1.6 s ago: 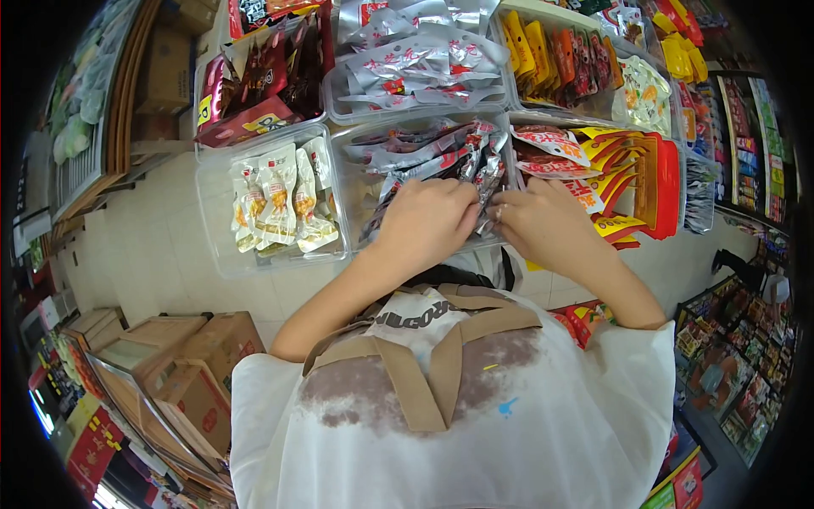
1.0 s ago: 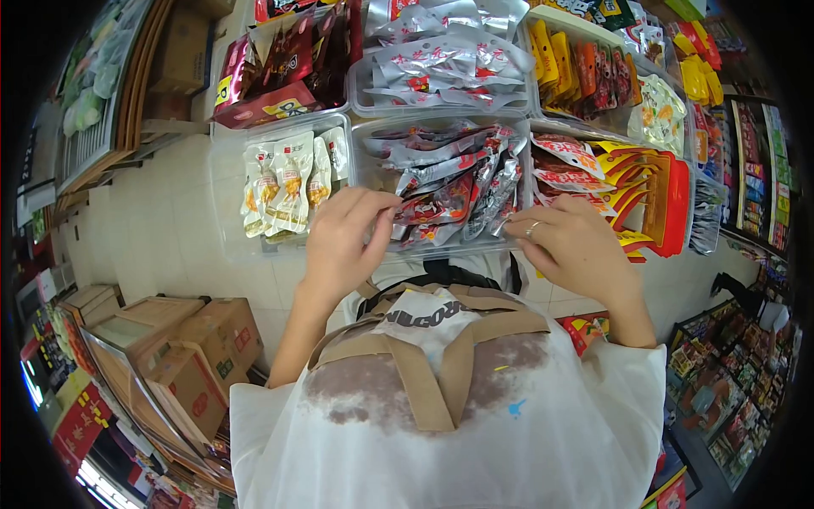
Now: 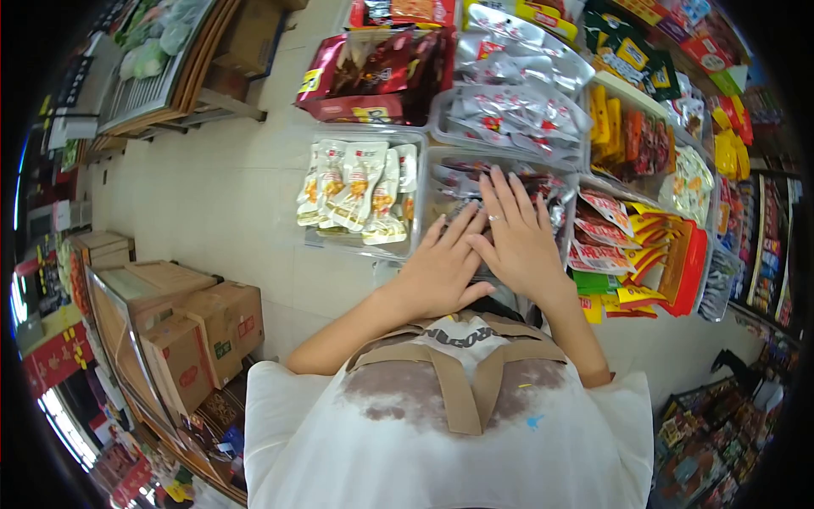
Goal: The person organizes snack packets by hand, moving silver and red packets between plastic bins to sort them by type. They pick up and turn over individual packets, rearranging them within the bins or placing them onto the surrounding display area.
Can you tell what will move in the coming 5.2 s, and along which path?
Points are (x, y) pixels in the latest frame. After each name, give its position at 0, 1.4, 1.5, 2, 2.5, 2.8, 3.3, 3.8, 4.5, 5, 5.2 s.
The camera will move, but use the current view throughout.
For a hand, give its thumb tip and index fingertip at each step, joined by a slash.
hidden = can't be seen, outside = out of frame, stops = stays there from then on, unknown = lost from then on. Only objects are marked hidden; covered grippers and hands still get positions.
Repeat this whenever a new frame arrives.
stack of large silver and red snack packets: (516, 116) (516, 116) (516, 116) (516, 116) (516, 116) (508, 106) (514, 97) (621, 19) outside outside outside
left hand: (487, 287)/(485, 231) (477, 284)/(483, 253) (475, 286)/(483, 257) (353, 253)/(370, 242) (351, 184)/(365, 175) (347, 182)/(356, 174) (377, 183)/(387, 173) (360, 171)/(372, 163) (364, 112)/(385, 100) outside outside
right hand: (476, 237)/(488, 183) (449, 240)/(457, 186) (452, 239)/(460, 185) (472, 221)/(472, 159) (514, 136)/(505, 78) (520, 147)/(508, 88) (528, 117)/(519, 79) (655, 30)/(663, 22) outside outside outside

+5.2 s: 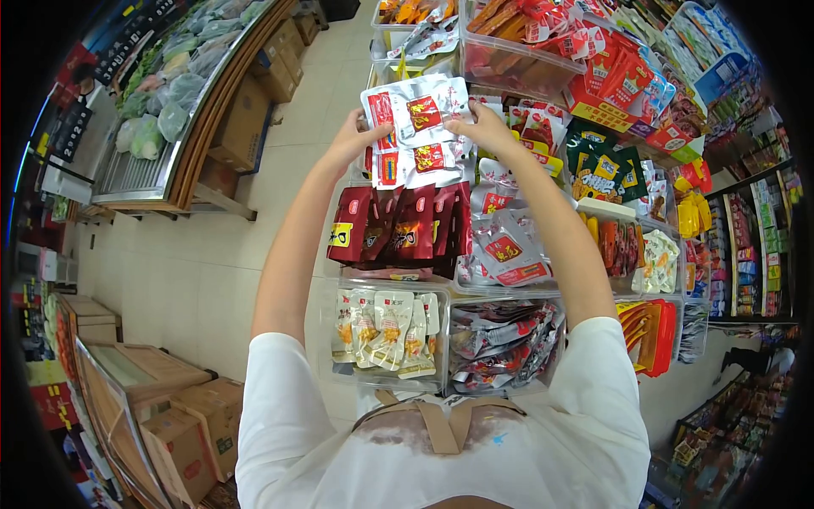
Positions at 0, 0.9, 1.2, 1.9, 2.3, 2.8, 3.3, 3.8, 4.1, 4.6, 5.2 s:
stack of large silver and red snack packets: (418, 126) (415, 113) (431, 129) (501, 186) (565, 185) (611, 156) (605, 113) (614, 163) (611, 170) stops
left hand: (393, 126)/(368, 111) (394, 116)/(368, 101) (384, 93)/(365, 73) (499, 130)/(472, 79) (555, 126)/(535, 72) (581, 118)/(571, 62) (573, 112)/(556, 92) (597, 171)/(575, 133) (597, 181)/(593, 128) (518, 180)/(509, 155) (516, 258)/(521, 226)
right hand: (445, 125)/(459, 109) (445, 129)/(443, 102) (477, 117)/(463, 61) (565, 161)/(568, 109) (632, 172)/(650, 120) (661, 161)/(676, 122) (647, 135)/(647, 118) (634, 181)/(638, 159) (631, 194)/(637, 155) (621, 161)/(614, 133) (549, 266)/(541, 217)

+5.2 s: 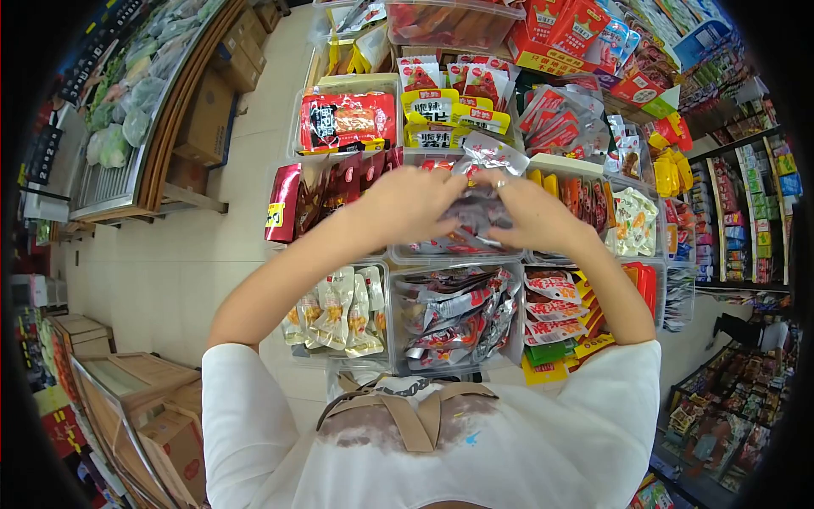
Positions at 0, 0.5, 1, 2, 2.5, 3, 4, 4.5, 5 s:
bunch of small silver and red snack packets: (458, 227) (470, 239) (476, 245) (355, 107) (358, 114) (355, 119) (337, 145) stops
large silver snack packet with red label: (491, 159) (480, 170) (494, 193) (552, 156) (503, 127) (407, 48) (331, 204) (337, 200) (337, 200)
left hand: (451, 222)/(453, 185) (454, 258)/(448, 231) (460, 249)/(461, 236) (318, 109)/(316, 112) (327, 117)/(318, 119) (304, 108)/(302, 100) (282, 200)/(283, 183) (264, 207)/(258, 183) (236, 253)/(234, 229)
right hand: (492, 228)/(478, 174) (495, 178)/(501, 140) (516, 199)/(514, 183) (610, 161)/(606, 142) (572, 121)/(562, 105) (464, 50)/(457, 43) (470, 207)/(469, 190) (480, 189)/(483, 165) (475, 203)/(477, 186)

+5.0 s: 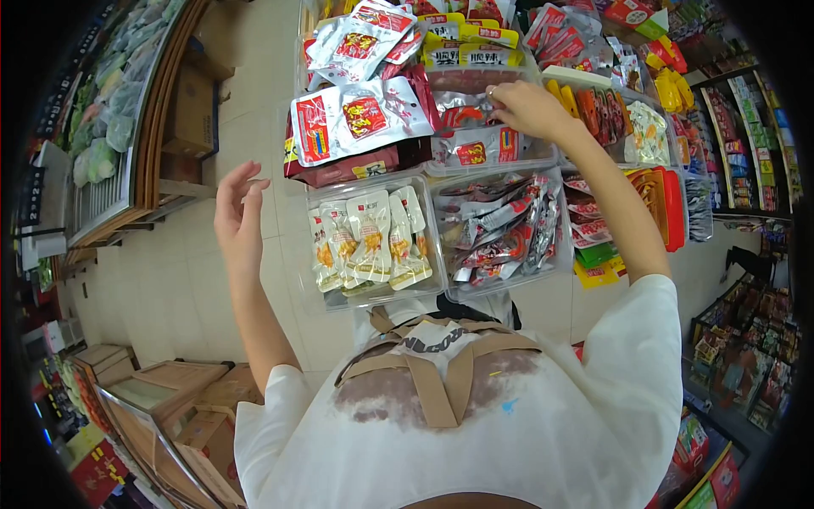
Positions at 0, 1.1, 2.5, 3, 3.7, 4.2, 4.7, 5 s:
red patterned foil snack packets: (468, 111) (512, 288) (491, 262) (487, 268) (500, 266) stops
left hand: (256, 187)/(251, 162) (457, 259)/(469, 255) (474, 259)/(471, 242) (472, 255)/(466, 243) (472, 256)/(471, 236) (489, 255)/(488, 230) (486, 251)/(487, 231) (462, 237)/(466, 225)
right hand: (500, 112)/(500, 96) (543, 297)/(530, 276) (505, 260)/(498, 247) (502, 265)/(501, 263) (514, 289)/(507, 274) (509, 280)/(508, 271) (540, 235)/(535, 230) (527, 221)/(524, 213)

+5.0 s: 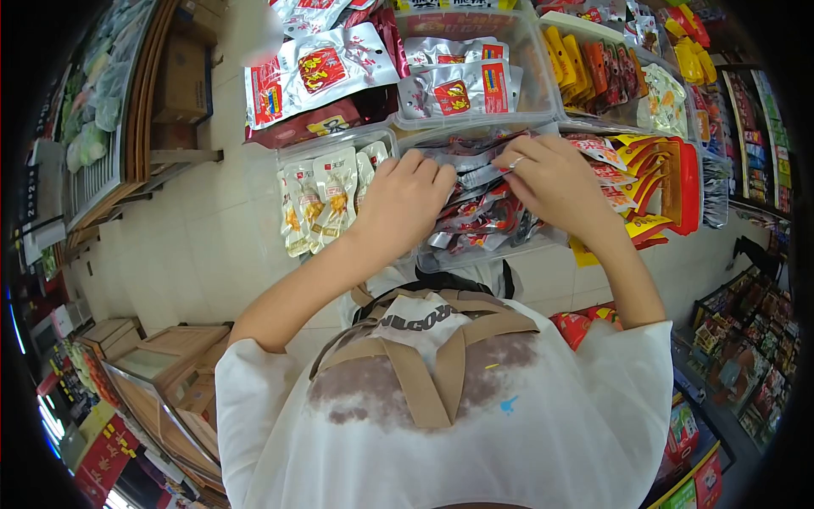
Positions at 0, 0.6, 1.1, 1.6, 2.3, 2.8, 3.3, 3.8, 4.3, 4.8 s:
stack of mixed silver and red snack packets: (459, 85) (459, 85) (459, 85) (450, 82) (451, 87) (450, 87) (453, 88) (454, 87) (454, 91) (442, 90)
left hand: (435, 198)/(440, 185) (444, 215)/(449, 186) stops
right hand: (513, 183)/(509, 173) (506, 185)/(502, 178) (486, 94)/(471, 67) (483, 90)/(461, 52) (476, 102)/(465, 64) (472, 103)/(462, 62) (471, 102)/(469, 65) (464, 99)/(457, 62) (469, 102)/(450, 47) (462, 113)/(449, 55)

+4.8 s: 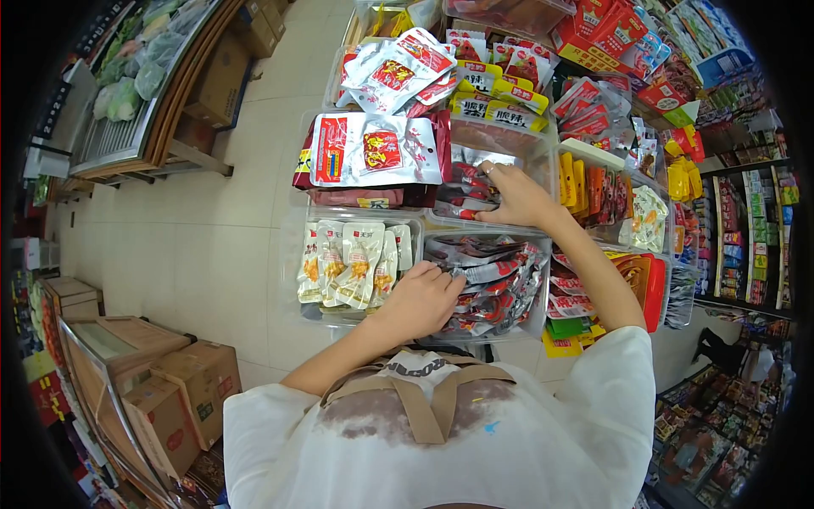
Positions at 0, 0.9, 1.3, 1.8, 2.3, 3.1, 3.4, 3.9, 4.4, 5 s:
stack of mixed silver and red snack packets: (468, 193) (594, 139) (651, 151) (513, 211) (348, 271) (343, 271) stops
small silver snack packet with red label: (490, 162) (490, 162) (490, 162) (490, 162) (490, 162) (490, 162) (477, 202) (500, 187) (509, 170) (502, 180)
left hand: (451, 301)/(461, 279) (452, 301)/(461, 281) (450, 305)/(461, 283) (357, 302)/(363, 282) (333, 281)/(302, 239) (316, 257)/(311, 224) (310, 259)/(308, 225) (301, 255)/(299, 223) unknown
right hand: (479, 217)/(481, 164) (599, 155)/(613, 130) (686, 165)/(671, 148) (565, 217)/(543, 198) (354, 281)/(382, 234) (479, 186)/(472, 164) (479, 196)/(474, 177) (520, 177)/(506, 173) (527, 178)/(512, 158) (522, 181)/(507, 156)

